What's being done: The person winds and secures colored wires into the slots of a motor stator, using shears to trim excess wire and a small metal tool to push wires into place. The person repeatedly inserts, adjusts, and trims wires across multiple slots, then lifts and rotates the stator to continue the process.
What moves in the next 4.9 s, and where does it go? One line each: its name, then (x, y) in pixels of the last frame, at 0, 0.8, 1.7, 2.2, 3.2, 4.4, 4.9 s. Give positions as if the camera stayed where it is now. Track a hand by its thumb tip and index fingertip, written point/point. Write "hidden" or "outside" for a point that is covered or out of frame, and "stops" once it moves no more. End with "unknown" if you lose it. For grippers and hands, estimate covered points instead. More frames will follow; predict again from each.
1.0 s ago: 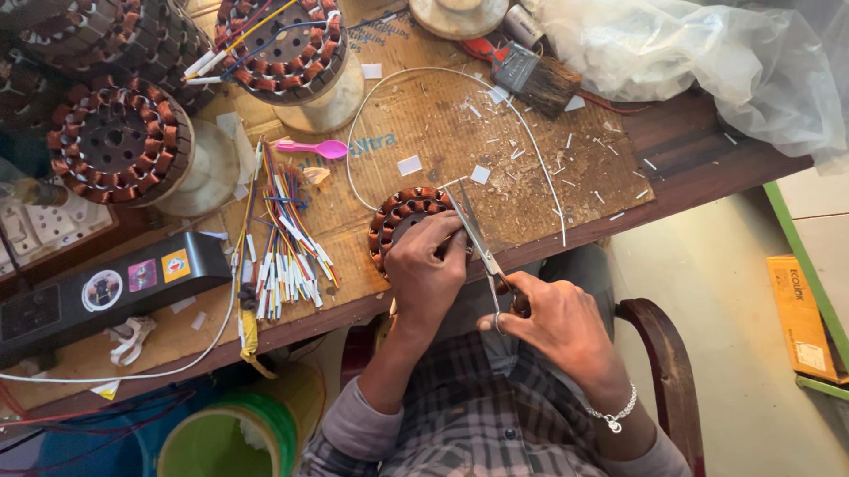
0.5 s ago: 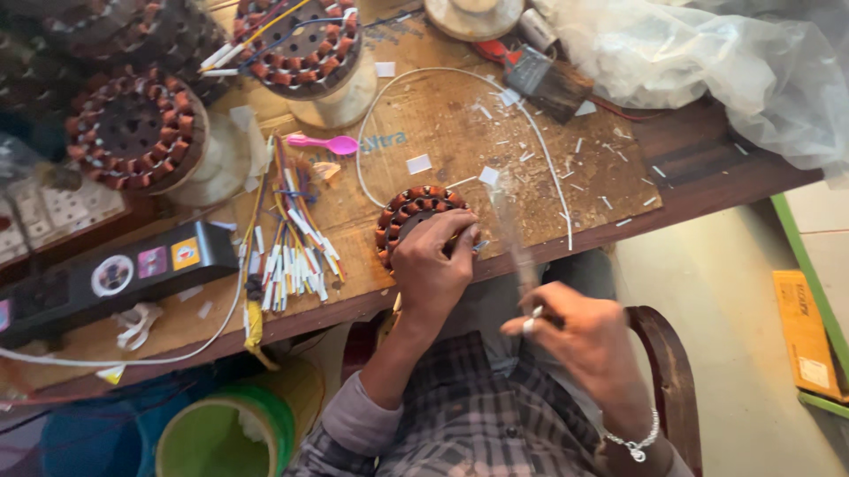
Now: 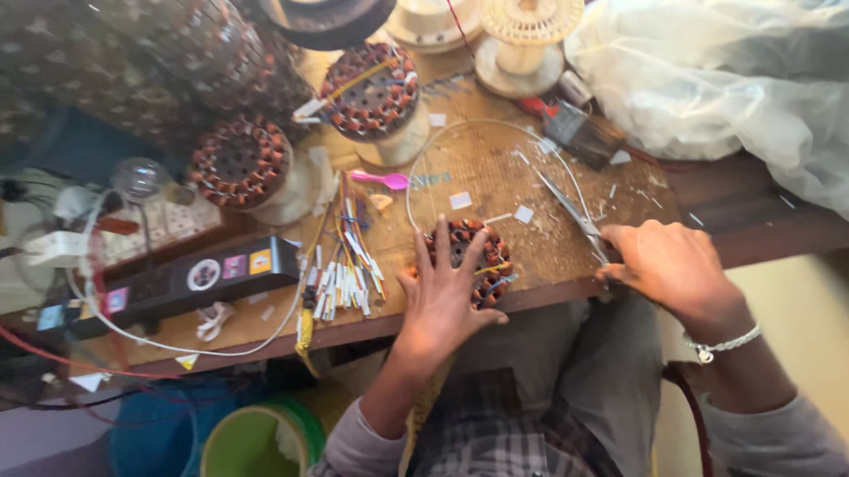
steel scissors: (584, 225) (589, 205) stops
copper-wound stator with lead wires: (467, 261) (342, 88) (353, 106) (361, 95) (361, 95) (361, 95) (378, 78)
copper-wound stator: (241, 162) (241, 162) (241, 162) (228, 170) (345, 254) (584, 259) (686, 315)
cream plastic spool: (395, 140) (395, 140) (395, 140) (395, 140) (395, 140) (395, 140) (418, 138)
left hand: (502, 325)/(485, 228) (370, 148)/(326, 3) (372, 149)/(341, 38) (258, 230)/(224, 123) (341, 319)/(324, 190) (408, 163)/(398, 132) (373, 107)/(381, 112)
right hand: (600, 273)/(608, 236) (652, 199)/(648, 194) (676, 203)/(670, 214) (699, 203)/(679, 201) (675, 206)/(664, 212) (615, 264)/(638, 242) (701, 317)/(731, 303)

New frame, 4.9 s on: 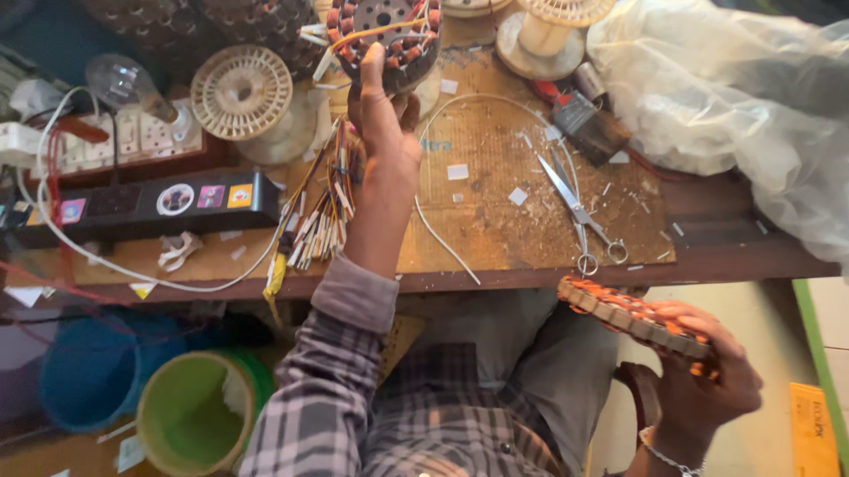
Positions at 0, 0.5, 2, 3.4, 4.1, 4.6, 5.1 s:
copper-wound stator with lead wires: (385, 24) (455, 74) (454, 91) stops
copper-wound stator: (639, 322) (701, 355) (458, 172) (435, 222) (479, 232) (461, 214) (465, 209)
cream plastic spool: (414, 95) (466, 148) (443, 163) stops
left hand: (373, 49)/(380, 59) (451, 112)/(437, 107) (461, 194)/(441, 153) (443, 246)/(413, 180) (493, 244)/(470, 167) (448, 237)/(408, 204) (443, 232)/(426, 193)
right hand: (652, 327)/(683, 319) (725, 363)/(746, 369) (493, 211)/(506, 156) (484, 273)/(490, 243) (507, 231)/(511, 198) (493, 212)/(506, 172) (499, 206)/(511, 169)

